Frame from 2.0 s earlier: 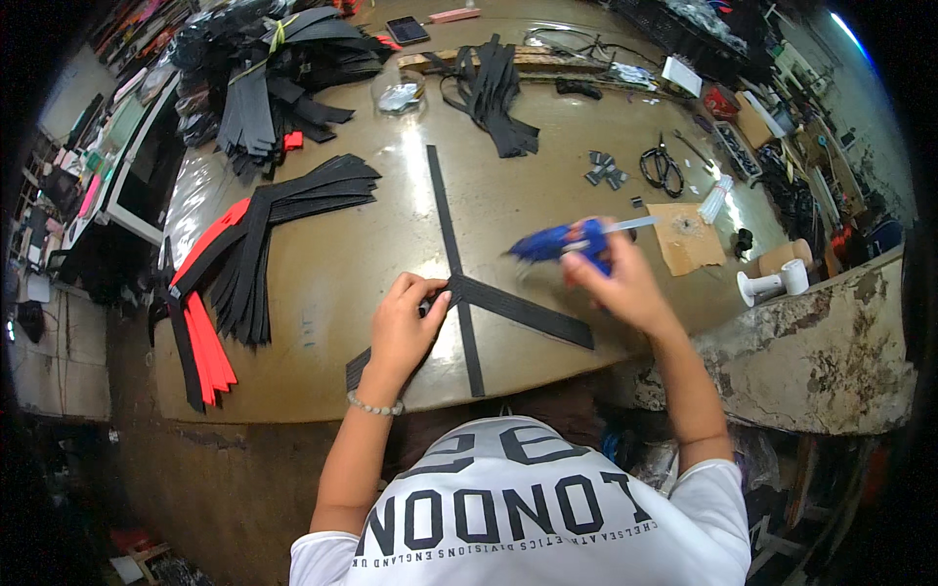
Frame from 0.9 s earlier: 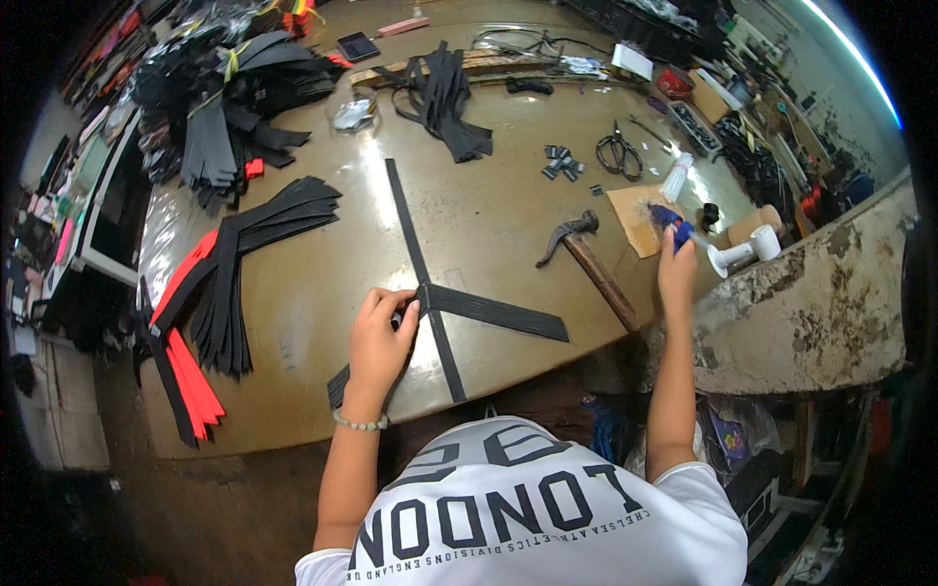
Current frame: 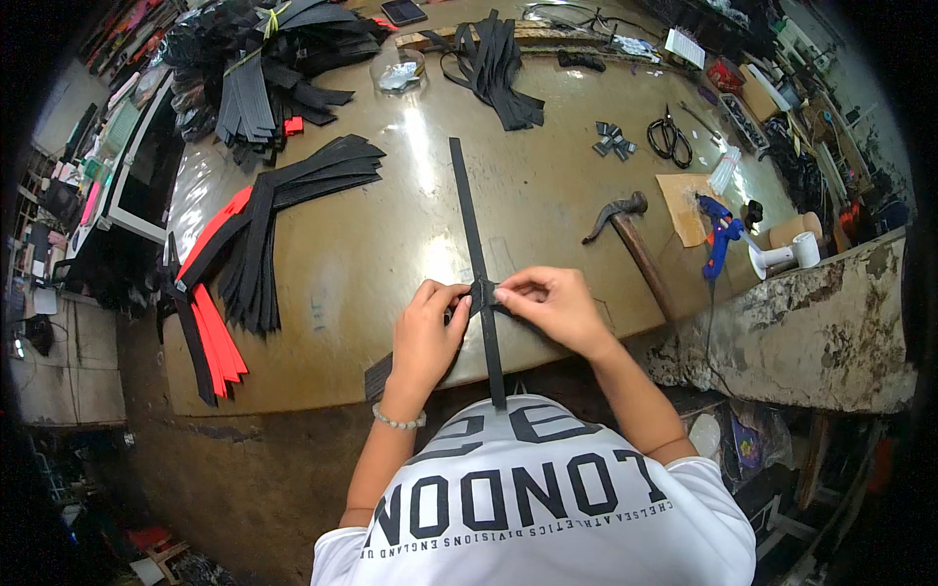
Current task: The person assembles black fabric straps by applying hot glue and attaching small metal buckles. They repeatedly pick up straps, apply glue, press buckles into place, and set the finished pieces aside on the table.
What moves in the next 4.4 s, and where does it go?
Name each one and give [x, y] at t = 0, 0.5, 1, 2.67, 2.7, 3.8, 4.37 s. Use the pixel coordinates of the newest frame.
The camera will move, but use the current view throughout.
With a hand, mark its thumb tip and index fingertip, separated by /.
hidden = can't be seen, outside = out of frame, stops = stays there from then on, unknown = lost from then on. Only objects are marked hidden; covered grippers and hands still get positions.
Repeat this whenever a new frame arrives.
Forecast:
claw hammer with wooden handle: [638, 249] [638, 249] [638, 249] [638, 249] [638, 249] [535, 310] [608, 235]
left hand: [467, 301]/[465, 292] [483, 393]/[478, 377] [475, 324]/[467, 314] [485, 304]/[479, 280] [485, 304]/[479, 280] [446, 310]/[444, 291] [471, 318]/[458, 306]
right hand: [503, 295]/[503, 288] [497, 297]/[497, 286] [493, 298]/[495, 287] [520, 306]/[501, 293] [524, 312]/[502, 297] [529, 322]/[551, 323] [612, 244]/[622, 234]

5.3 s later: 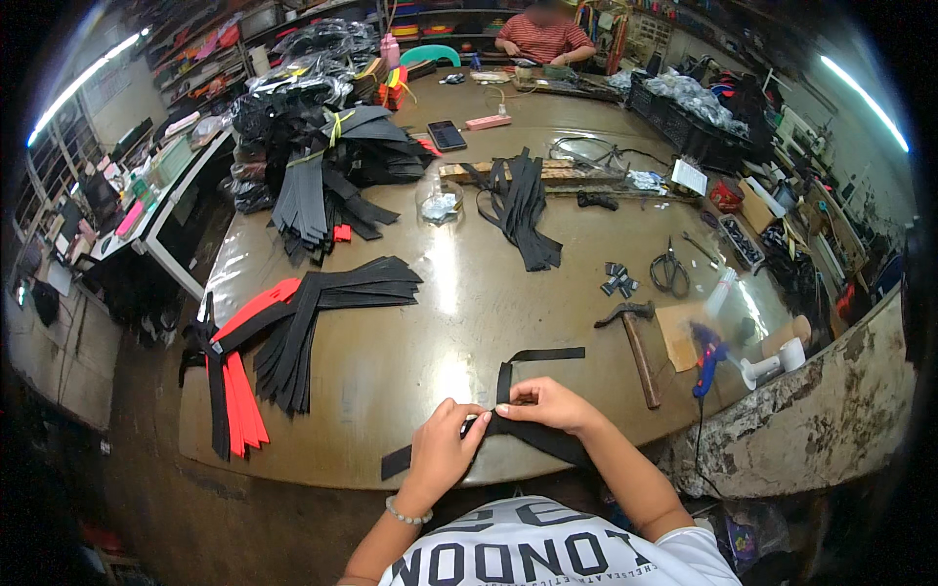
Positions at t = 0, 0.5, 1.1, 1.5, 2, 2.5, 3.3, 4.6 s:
blue hot glue gun: [709, 355] [709, 355] [709, 355] [709, 355] [709, 355] [675, 329] [548, 414] [716, 352]
left hand: [488, 418]/[480, 413] [481, 415]/[473, 406] [483, 417]/[493, 401] [481, 418]/[495, 402] [480, 420]/[492, 403] [474, 420]/[473, 408] [479, 426]/[481, 413] [476, 412]/[500, 396]
right hand: [496, 410]/[493, 407] [489, 407]/[484, 370] [508, 424]/[502, 413] [510, 429]/[503, 423] [572, 478]/[567, 464] [668, 342]/[685, 327] [545, 431]/[561, 397] [505, 421]/[504, 414]

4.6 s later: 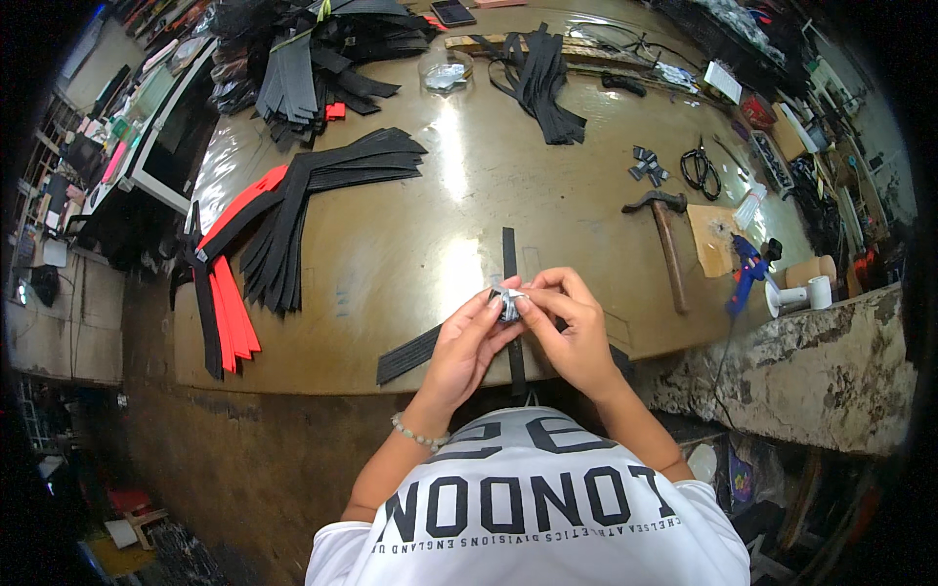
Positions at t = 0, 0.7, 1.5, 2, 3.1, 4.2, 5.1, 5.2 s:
small white printed label: [509, 303] [503, 322] [521, 335] [514, 331] [505, 305] stops
left hand: [490, 299]/[516, 281] [463, 283]/[461, 286] [507, 332]/[503, 319] [509, 336]/[504, 322] [499, 306]/[484, 310] [503, 309]/[496, 302] [509, 316]/[506, 287] [500, 320]/[501, 297]
right hand: [522, 310]/[522, 303] [516, 343]/[508, 341] [532, 329]/[521, 310] [524, 340]/[516, 331] [513, 303]/[522, 300] [530, 286]/[515, 277] [536, 345]/[517, 309] [530, 342]/[514, 307]

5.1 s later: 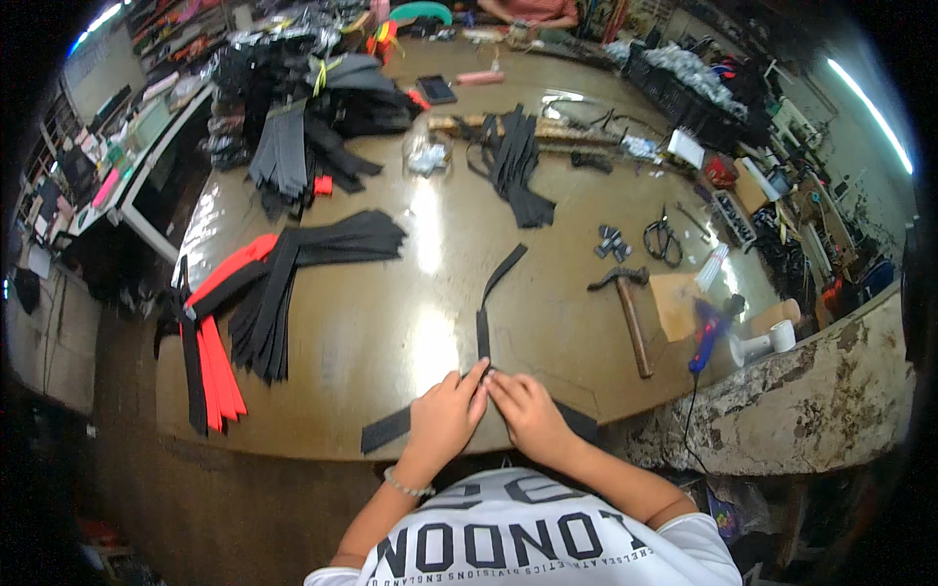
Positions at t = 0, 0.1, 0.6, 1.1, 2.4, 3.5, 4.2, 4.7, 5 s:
claw hammer with wooden handle: [632, 315] [632, 315] [618, 325] [534, 392] [618, 323] stops
black Y-shaped strap assembly: [487, 377] [485, 379] [485, 377] [480, 376] [498, 370] [470, 361] [480, 367] stops
left hand: [483, 390]/[480, 364] [475, 394]/[475, 373] [461, 383]/[460, 364] [454, 383]/[456, 361] [492, 369]/[480, 365] [470, 367]/[457, 365] stops
right hand: [509, 416]/[491, 384] [503, 413]/[487, 381] [611, 315]/[614, 324] [513, 394]/[530, 399] [499, 377]/[492, 373] [463, 332]/[459, 305] [488, 370]/[473, 331] [503, 380]/[490, 364] [500, 356]/[499, 342]

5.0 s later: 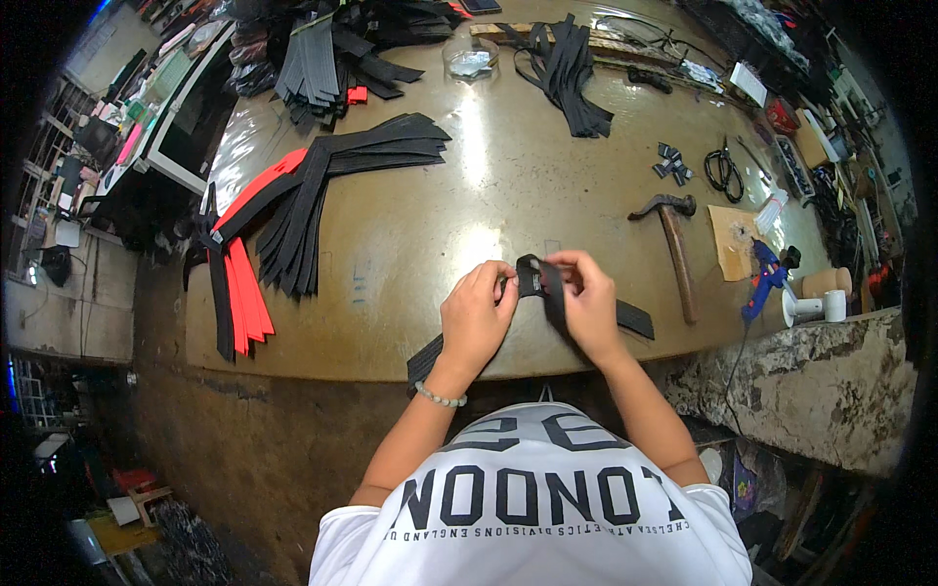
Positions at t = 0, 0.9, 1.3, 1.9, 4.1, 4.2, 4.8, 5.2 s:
black Y-shaped strap assembly: [532, 283] [527, 289] [515, 271] [533, 291] [215, 243] stops
small white printed label: hidden hidden [498, 253] [520, 299] hidden hidden hidden hidden
left hand: [512, 284]/[506, 277] [529, 306]/[512, 290] [498, 271]/[517, 280] [522, 301]/[509, 293] [521, 364]/[508, 360] [520, 364]/[508, 359] [525, 362]/[521, 344] [532, 377]/[528, 346]
right hand: [549, 272]/[548, 257] [551, 244]/[541, 229] [527, 280]/[514, 287] [532, 301]/[537, 305] [537, 159]/[535, 158] [524, 158]/[523, 156] [515, 202]/[515, 174] [700, 244]/[719, 235]

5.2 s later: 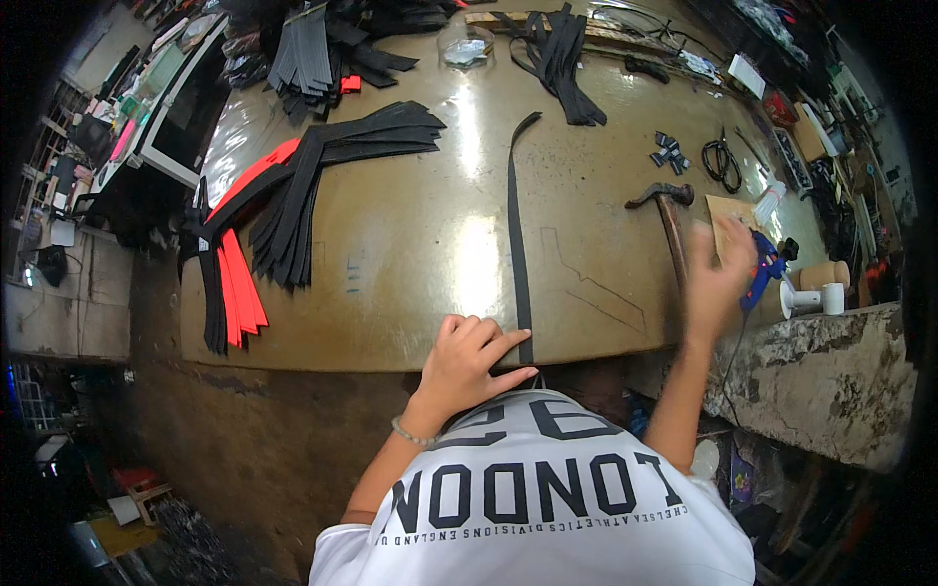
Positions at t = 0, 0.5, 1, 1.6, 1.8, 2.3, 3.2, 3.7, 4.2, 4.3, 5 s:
blue hot glue gun: [765, 264] [778, 238] [584, 233] [562, 229] [724, 197] [760, 246] [760, 246] [760, 246] [760, 246] [760, 246] [575, 219]
wide black V-shaped strap: hidden hidden hidden hidden hidden [316, 131] [516, 247] stops
left hand: [529, 367]/[524, 336] [528, 369]/[525, 337] [530, 369]/[525, 337] [527, 370]/[526, 332] [488, 339]/[483, 301] [327, 147]/[300, 144] [493, 257]/[479, 258] [487, 263]/[472, 264] [495, 276]/[513, 250] [495, 276]/[515, 250] [498, 264]/[499, 249]
right hand: [698, 233]/[718, 225] [779, 242]/[780, 241] [583, 252]/[597, 218] [581, 242]/[582, 210] [719, 218]/[728, 210] [752, 284]/[755, 295] [532, 248]/[536, 235] [530, 250]/[532, 238] [595, 271]/[626, 273] [677, 273]/[695, 290] [575, 236]/[594, 200]

